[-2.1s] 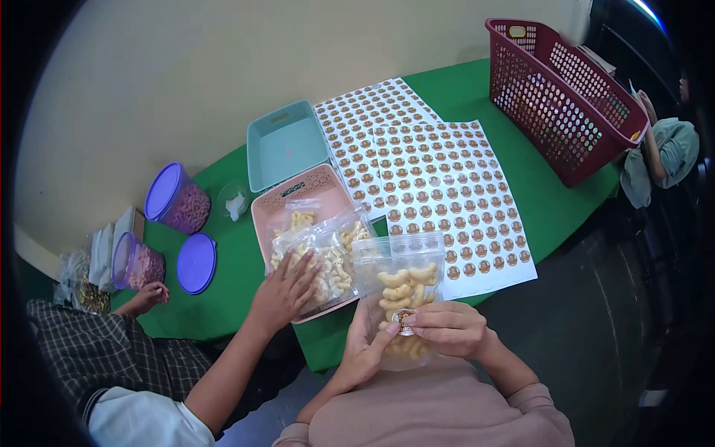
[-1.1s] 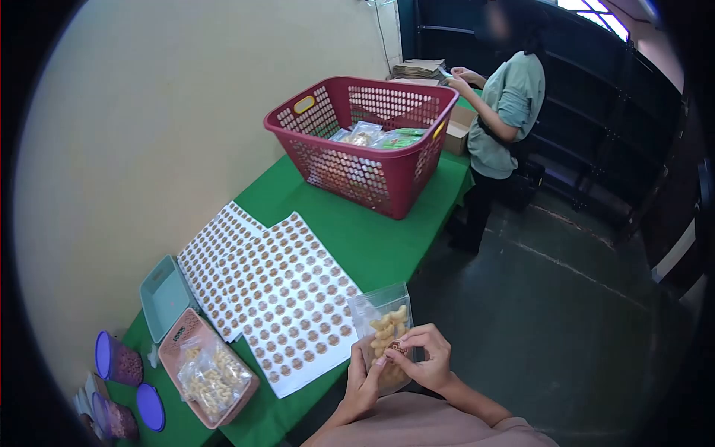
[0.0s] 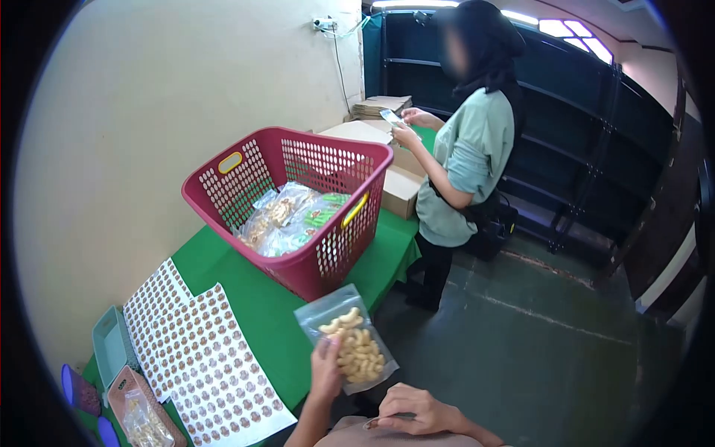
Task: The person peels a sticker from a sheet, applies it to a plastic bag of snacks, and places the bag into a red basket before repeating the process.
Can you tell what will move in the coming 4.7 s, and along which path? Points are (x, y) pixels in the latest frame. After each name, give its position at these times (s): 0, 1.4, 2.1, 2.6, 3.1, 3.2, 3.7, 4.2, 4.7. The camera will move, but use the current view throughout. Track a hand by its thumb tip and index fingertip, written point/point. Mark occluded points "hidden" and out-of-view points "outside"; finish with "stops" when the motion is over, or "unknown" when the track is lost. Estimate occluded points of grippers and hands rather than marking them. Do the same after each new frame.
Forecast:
clear zip bag of macaroni snacks: (350, 341) (274, 147) (281, 148) stops
round brown logo sticker: (372, 424) (295, 122) (285, 146) stops
left hand: (336, 338)/(338, 330) (260, 139)/(261, 144) (300, 154)/(275, 146) (295, 150)/(275, 144) (292, 152)/(276, 146) (292, 152)/(275, 146) (287, 154)/(273, 149) (293, 154)/(272, 145) (301, 156)/(276, 140)
right hand: (384, 424)/(383, 417) (312, 117)/(300, 125) (303, 136)/(289, 147) (305, 134)/(289, 144) (302, 137)/(289, 146) (302, 138)/(289, 147) (298, 153)/(285, 149) (304, 144)/(288, 161) (306, 130)/(285, 134)

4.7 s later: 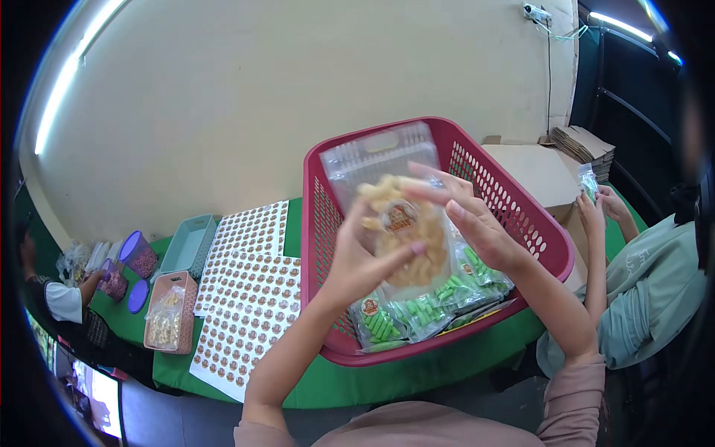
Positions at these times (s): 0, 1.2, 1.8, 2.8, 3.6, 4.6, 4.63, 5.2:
clear zip bag of macaroni snacks: (397, 212) (390, 218) (407, 207) (402, 214) (410, 218) (409, 164) (406, 165) (399, 217)
left hand: (423, 240)/(396, 187) (421, 248)/(389, 194) (398, 171)/(400, 171) (368, 172)/(383, 176) (380, 172)/(388, 180) (404, 182)/(372, 143) (406, 186)/(377, 147) (384, 181)/(390, 182)
right hand: (446, 208)/(405, 194) (425, 203)/(408, 166) (418, 165)/(412, 171) (420, 167)/(405, 176) (419, 163)/(414, 164) (430, 149)/(427, 152) (426, 158)/(420, 160) (411, 181)/(407, 188)

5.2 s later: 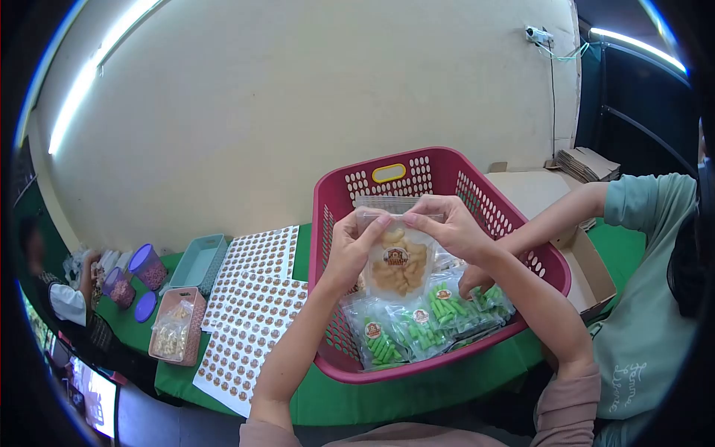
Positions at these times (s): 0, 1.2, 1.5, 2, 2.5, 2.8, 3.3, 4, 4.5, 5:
clear zip bag of macaroni snacks: (397, 251) (402, 206) (388, 195) (385, 258) (392, 268) (392, 268) (392, 268) (392, 268) (392, 268) hidden
round brown logo sticker: (397, 257) (400, 195) (385, 186) hidden hidden hidden hidden hidden hidden hidden
round brown logo sticker: hidden hidden hidden hidden hidden hidden (195, 382) (195, 382) (195, 382) (214, 385)
white sheet of round stickers: (252, 339) (252, 339) (252, 339) (252, 339) (252, 339) (252, 339) (252, 339) (252, 339) (252, 339) (269, 345)
left hand: (383, 217)/(390, 218) (403, 233)/(400, 221) (375, 214)/(358, 206) (364, 215)/(349, 205) (360, 217)/(349, 210) (324, 198)/(324, 190) outside unknown
right hand: (408, 218)/(405, 224) (416, 209)/(412, 197) (406, 219)/(408, 200) (381, 264)/(393, 261) (380, 238)/(391, 223) (405, 343)/(418, 320) (414, 357)/(427, 354) (419, 418)/(416, 412) (262, 436)/(251, 421) (278, 408)/(276, 403)

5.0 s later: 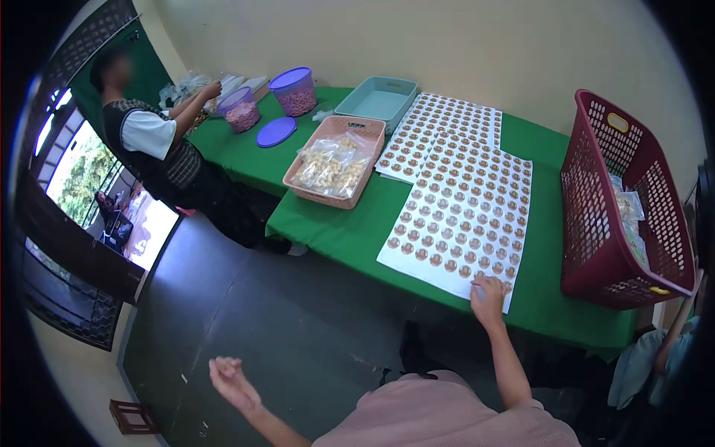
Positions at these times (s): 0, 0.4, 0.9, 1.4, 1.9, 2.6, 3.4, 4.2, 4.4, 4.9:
clear zip bag of macaroni snacks: (316, 165) (316, 165) (316, 165) (316, 165) (316, 165) (316, 165) (314, 165) (377, 165) (388, 173) (387, 170)
round brown logo sticker: (393, 242) (393, 241) (394, 242) (394, 242) (397, 240) (427, 221) (445, 221) (419, 189) (399, 181) (389, 178)
left hand: (210, 362)/(225, 376) (365, 264)/(367, 261) (386, 266)/(387, 256) (375, 279)/(388, 262) (376, 277)/(390, 259) (384, 266)/(387, 260) (311, 166)/(304, 158) (372, 166)/(372, 151) (384, 177)/(385, 159) (389, 181)/(388, 160)
right hand: (474, 291)/(474, 285) (400, 260)/(397, 243) (398, 262)/(396, 247) (393, 269)/(396, 248) (394, 256)/(397, 232) (423, 220)/(424, 222) (445, 220)/(446, 218) (423, 184)/(421, 181) (404, 174)/(410, 168) (394, 171)/(408, 170)

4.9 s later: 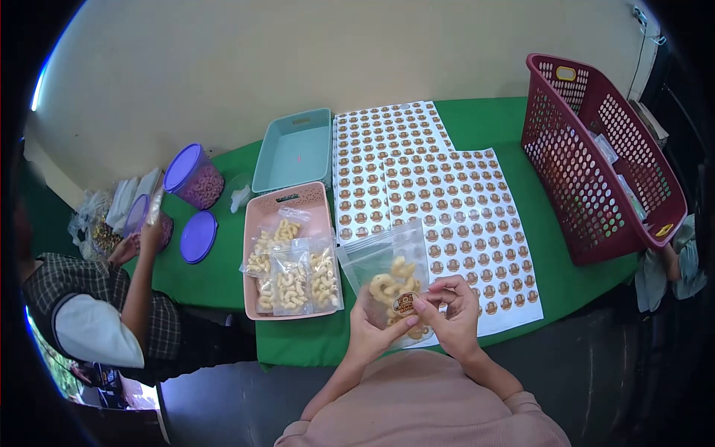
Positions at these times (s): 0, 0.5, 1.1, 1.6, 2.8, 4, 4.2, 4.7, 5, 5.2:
clear zip bag of macaroni snacks: (391, 286) (391, 287) (388, 288) (387, 291) (392, 303) (348, 332) (352, 347) outside outside outside
round brown logo sticker: (407, 303) (402, 307) (398, 310) (439, 291) (399, 319) (343, 347) (347, 365) outside outside outside
left hand: (417, 316)/(392, 279) (412, 315)/(390, 283) (408, 313)/(388, 287) (405, 311)/(385, 284) (409, 328)/(392, 294) (349, 358)/(345, 323) (354, 376)/(351, 341) outside outside outside
right hand: (418, 302)/(431, 287) (413, 310)/(424, 294) (408, 317)/(416, 306) (442, 297)/(443, 289) (428, 309)/(405, 313) (360, 356)/(346, 349) (362, 383)/(351, 370) outside outside outside

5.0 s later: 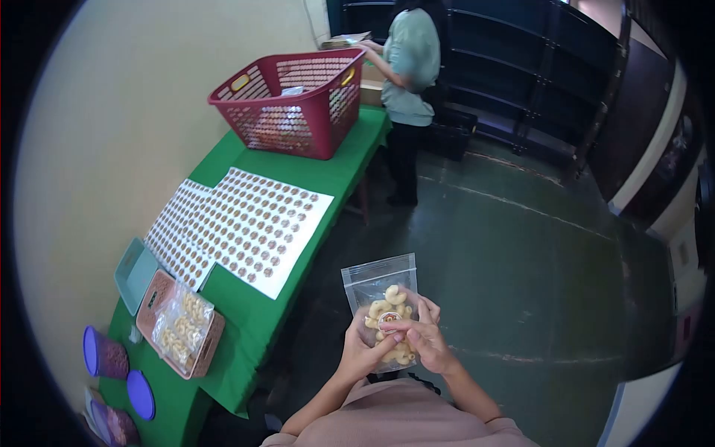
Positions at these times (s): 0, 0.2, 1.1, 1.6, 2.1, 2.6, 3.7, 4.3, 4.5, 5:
clear zip bag of macaroni snacks: (385, 312) (411, 308) (358, 169) (312, 153) (277, 126) (280, 61) (280, 68) stops
round brown logo sticker: (389, 321) (415, 321) (361, 175) (315, 157) (284, 129) (286, 64) (283, 70) stops
left hand: (401, 334)/(386, 307) (423, 331)/(409, 305) (344, 171)/(357, 171) (298, 163)/(309, 162) (264, 130)/(270, 127) (272, 63)/(271, 63) (273, 69)/(272, 68) stops
right hand: (407, 332)/(383, 327) (429, 328)/(409, 313) (378, 171)/(359, 169) (327, 143)/(312, 146) (298, 111)/(279, 109) (308, 52)/(291, 58) (304, 64)/(288, 69) (304, 62)/(284, 63) (301, 60)/(280, 57) (300, 63)/(281, 62)

